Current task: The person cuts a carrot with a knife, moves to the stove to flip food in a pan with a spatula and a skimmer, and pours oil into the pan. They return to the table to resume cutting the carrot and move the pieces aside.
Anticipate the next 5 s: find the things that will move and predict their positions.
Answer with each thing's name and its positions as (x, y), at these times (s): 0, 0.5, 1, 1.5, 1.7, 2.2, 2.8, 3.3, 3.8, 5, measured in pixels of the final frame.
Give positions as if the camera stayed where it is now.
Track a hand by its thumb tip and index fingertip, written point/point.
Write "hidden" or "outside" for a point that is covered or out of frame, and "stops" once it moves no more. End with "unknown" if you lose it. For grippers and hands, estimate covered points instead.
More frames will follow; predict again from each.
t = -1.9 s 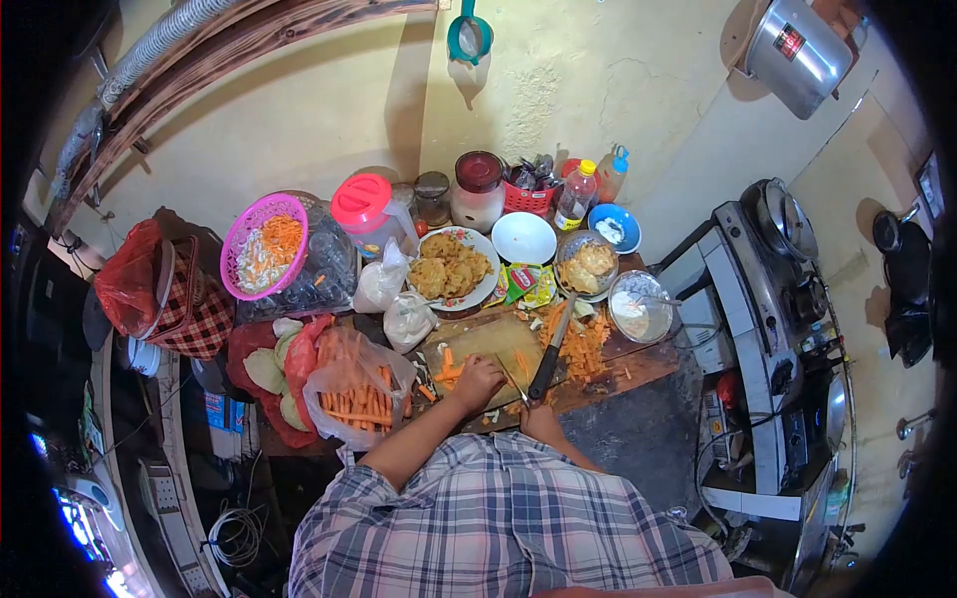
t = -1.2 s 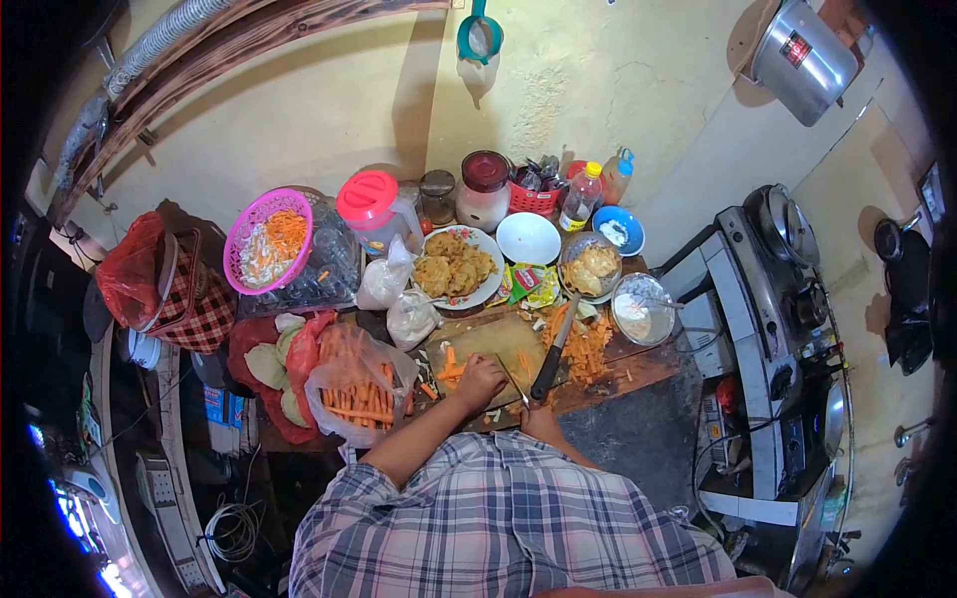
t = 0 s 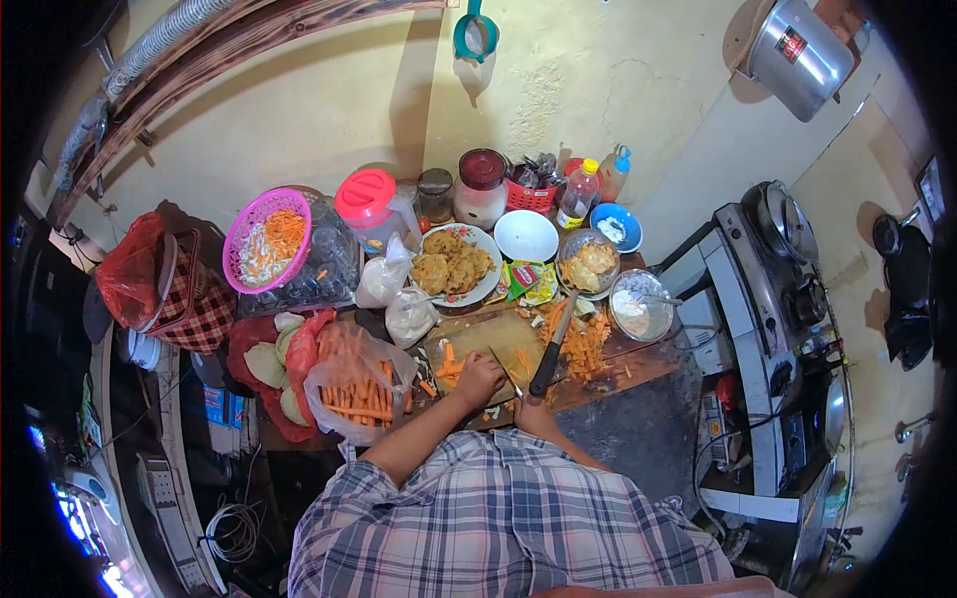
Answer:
small thin-bladed knife: (508, 377) (521, 382) (518, 384) (522, 381) (512, 386) (521, 384) (512, 388) (522, 389) (526, 386) (518, 381)
bunch of carrot slices: (499, 372) (506, 375) (523, 364) stops
carrot piece: hidden hidden hidden hidden hidden hidden hidden (483, 355) (496, 359) (503, 372)
left hand: (503, 381)/(501, 378) (509, 380)/(510, 365) (476, 364)/(475, 340) (472, 354)/(470, 353) (473, 354)/(471, 352) (476, 352)/(470, 356) (477, 352)/(475, 351) (482, 338)/(479, 337) (492, 360)/(494, 350) (504, 379)/(504, 375)
right hand: (518, 401)/(522, 401) (535, 403)/(544, 401) (538, 406)/(545, 409) (533, 403)/(537, 402) (525, 406)/(531, 412) (530, 407)/(537, 409) (524, 411)/(532, 407) (529, 411)/(536, 414) (535, 409)/(540, 414) (530, 401)/(535, 404)

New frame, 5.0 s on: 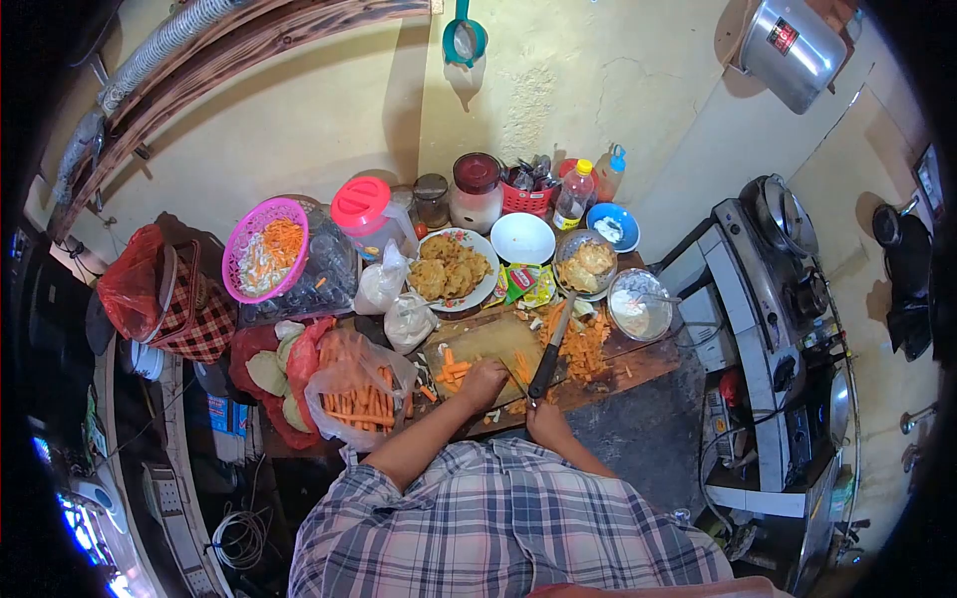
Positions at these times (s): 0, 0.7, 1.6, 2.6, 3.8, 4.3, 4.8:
carrot piece: hidden hidden (460, 368) (460, 368) (461, 366) (500, 374) (502, 377)
left hand: (504, 382)/(503, 379) (503, 383)/(503, 381) (505, 382)/(501, 381) (504, 382)/(503, 379) (464, 374)/(462, 363) (504, 382)/(511, 364) (498, 385)/(498, 384)

